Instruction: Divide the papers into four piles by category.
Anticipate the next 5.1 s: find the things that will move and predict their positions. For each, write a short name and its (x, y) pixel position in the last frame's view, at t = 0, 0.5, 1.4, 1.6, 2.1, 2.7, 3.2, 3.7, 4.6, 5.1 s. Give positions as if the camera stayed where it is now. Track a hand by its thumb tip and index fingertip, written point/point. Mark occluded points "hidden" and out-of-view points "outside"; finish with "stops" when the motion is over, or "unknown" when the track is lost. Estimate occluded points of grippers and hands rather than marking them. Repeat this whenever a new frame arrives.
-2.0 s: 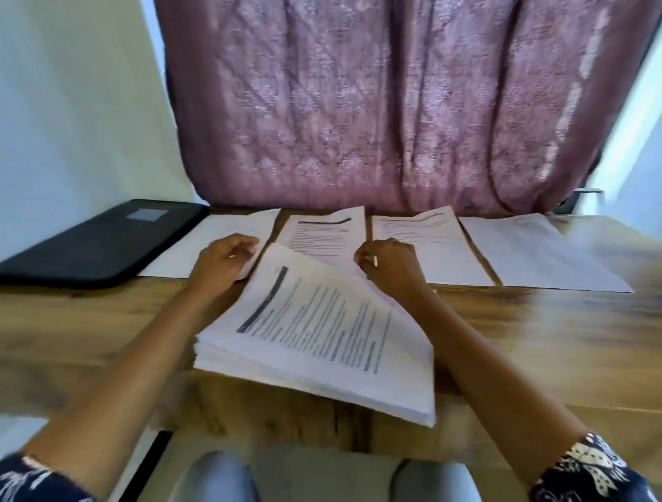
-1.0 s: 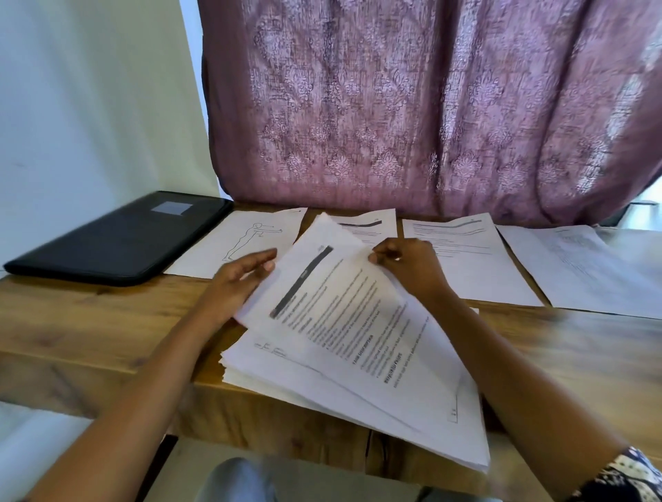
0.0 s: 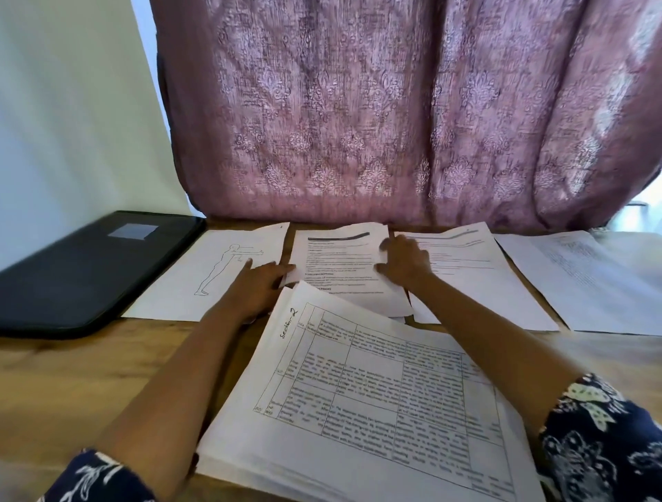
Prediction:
table sheet marked Section 2: (372, 393) (372, 393) (372, 393) (372, 393) (372, 393) (372, 393) (369, 389) (472, 273) (586, 275) (591, 272)
left hand: (299, 282)/(295, 262) (296, 292)/(297, 265) (294, 292)/(290, 260) (293, 291)/(290, 259) (285, 258)/(284, 248) (292, 317)/(287, 281) (299, 338)/(288, 286) (400, 215)/(361, 199) (569, 289)/(545, 270) (525, 278)/(497, 259)
right hand: (373, 264)/(383, 247) (355, 291)/(375, 279) (416, 276)/(428, 264) (420, 273)/(431, 258) (516, 269)/(534, 277) (392, 309)/(388, 298) (377, 319)/(378, 309) (550, 224)/(546, 226) outside (566, 286)/(571, 272)

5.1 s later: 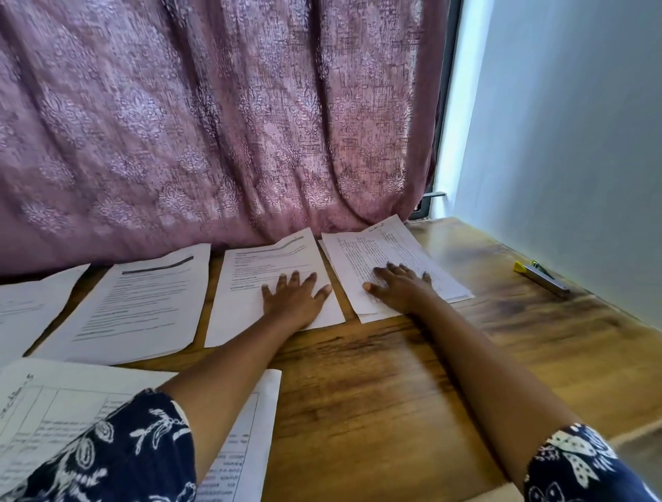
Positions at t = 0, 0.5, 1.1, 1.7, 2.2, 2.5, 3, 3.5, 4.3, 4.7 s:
table sheet with handwritten section label: (83, 409) (83, 409) (149, 460) (184, 324) (360, 241) (380, 243) (383, 262) (395, 270) (387, 272) (387, 272)
printed sheet with dark header bar: hidden hidden hidden (65, 411) (65, 411) (65, 411) (65, 411) (65, 411) (65, 411) (131, 477)
left hand: (327, 284)/(311, 268) (76, 299)/(98, 292) outside/(2, 377) outside (313, 241)/(311, 238) (359, 279)/(342, 254) (362, 290)/(352, 271) (355, 288)/(344, 268) outside outside/(11, 372)
right hand: (365, 283)/(376, 266) (235, 298)/(232, 297) (113, 381)/(125, 374) (228, 248)/(233, 252) (413, 242)/(417, 236) (426, 243)/(437, 235) (427, 274)/(427, 267) (420, 272)/(430, 270) (110, 354)/(114, 350) (99, 394)/(110, 378)

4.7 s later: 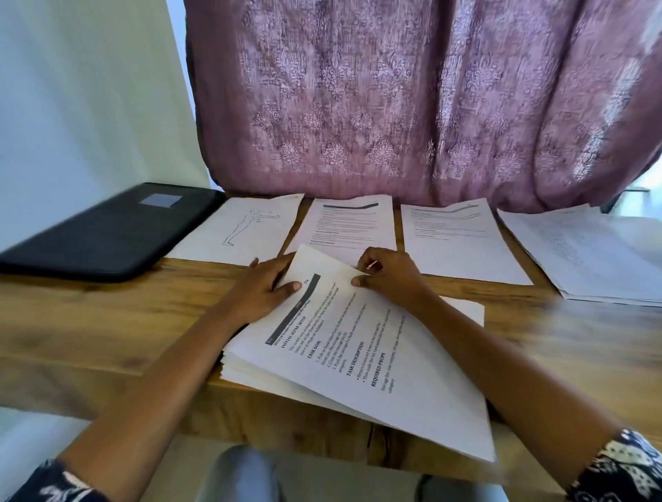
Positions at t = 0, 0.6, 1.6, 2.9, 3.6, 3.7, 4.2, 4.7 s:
printed sheet with dark header bar: (362, 342) (375, 270) (351, 234) (343, 228) stops
table sheet marked Section 4: hidden (348, 340) (348, 340) (348, 340) (367, 330) (369, 338) (372, 322) (504, 247)
left hand: (300, 279)/(301, 250) (264, 210)/(269, 204) (304, 226)/(305, 217) (299, 240)/(295, 223) (296, 272)/(295, 237) (301, 297)/(299, 248) (292, 255)/(288, 228) (449, 237)/(441, 225)
right hand: (351, 280)/(359, 272) (407, 213)/(406, 216) (358, 235)/(368, 226) (393, 230)/(407, 217) (356, 284)/(357, 268) (351, 292)/(356, 274) (379, 262)/(377, 261) (560, 214)/(553, 216)

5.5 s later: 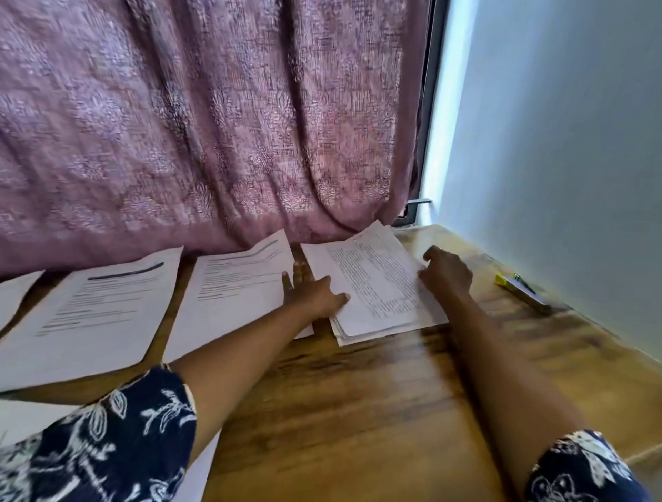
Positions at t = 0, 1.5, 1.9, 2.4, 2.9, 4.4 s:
table sheet marked Section 4: (372, 282) (357, 288) stops
printed sheet with grey header bar: (31, 419) outside outside (80, 358) (208, 286) hidden
left hand: (348, 293)/(325, 271) outside outside outside (187, 285)/(182, 283) outside
right hand: (427, 269)/(426, 258) (23, 434)/(48, 406) (48, 406)/(68, 400) (188, 265)/(192, 274) (294, 271)/(308, 259) (32, 406)/(49, 387)

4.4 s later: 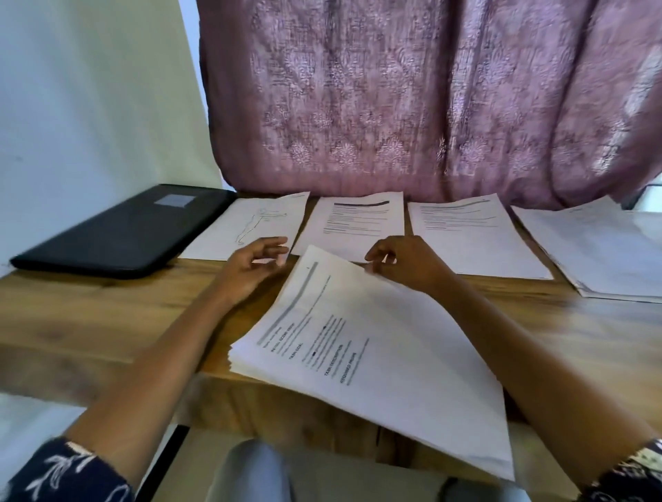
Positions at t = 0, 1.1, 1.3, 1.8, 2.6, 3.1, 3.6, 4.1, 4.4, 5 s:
printed sheet with grey header bar: (372, 347) (367, 315) (395, 273) (466, 229) (473, 235) (491, 235) stops
printed sheet with grey header bar: hidden (375, 356) (375, 356) (375, 356) (375, 356) (375, 356) (375, 348) (371, 344) (387, 286) (471, 225)
left hand: (288, 262)/(291, 242) (290, 260)/(295, 238) (310, 216)/(298, 191) (418, 219)/(418, 207) (450, 243)/(438, 226) (329, 235)/(342, 226) (304, 274)/(308, 251) (303, 259)/(305, 240) (317, 220)/(311, 201) (429, 213)/(428, 206)
right hand: (366, 268)/(368, 260) (380, 253)/(384, 254) (431, 215)/(431, 219) (521, 208)/(522, 202) (489, 233)/(496, 232) (397, 235)/(397, 231) (359, 275)/(361, 266) (364, 268)/(368, 269) (429, 224)/(425, 221) (518, 223)/(525, 208)

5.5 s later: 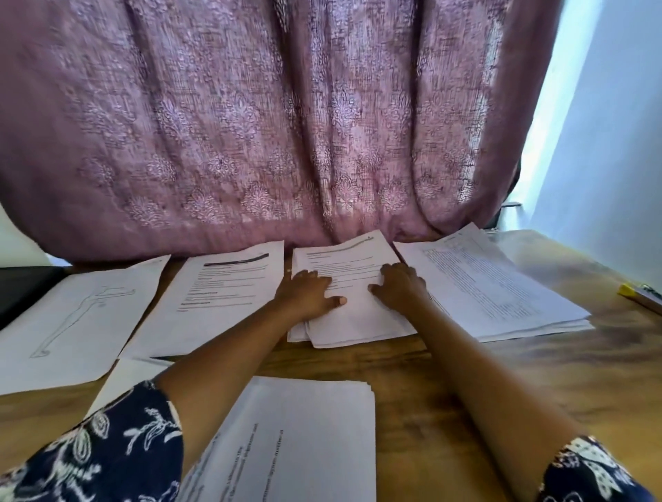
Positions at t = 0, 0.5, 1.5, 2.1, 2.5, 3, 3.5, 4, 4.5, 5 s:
printed sheet with dark header bar: (212, 298) (212, 298) (215, 299) (101, 367) (101, 367) (101, 367) (101, 367) (101, 367) hidden hidden
printed sheet with dark header bar: (290, 440) (290, 440) (290, 440) (290, 440) (244, 474) (245, 460) (236, 342) (216, 268) (232, 299) (233, 308)
left hand: (343, 295)/(330, 273) (297, 296)/(296, 283) (262, 305)/(253, 290) (136, 335)/(157, 314) (102, 438)/(118, 369) (104, 426)/(118, 365) (80, 343)/(70, 312) (148, 286)/(148, 278) (168, 304)/(158, 288) (181, 322)/(177, 306)
right hand: (371, 281)/(385, 269) (371, 289)/(386, 278) (374, 301)/(395, 288) (266, 326)/(261, 323) (205, 395)/(215, 368) (207, 381)/(218, 377) (266, 276)/(267, 279) (265, 258)/(273, 255) (273, 284)/(284, 268) (237, 314)/(262, 298)

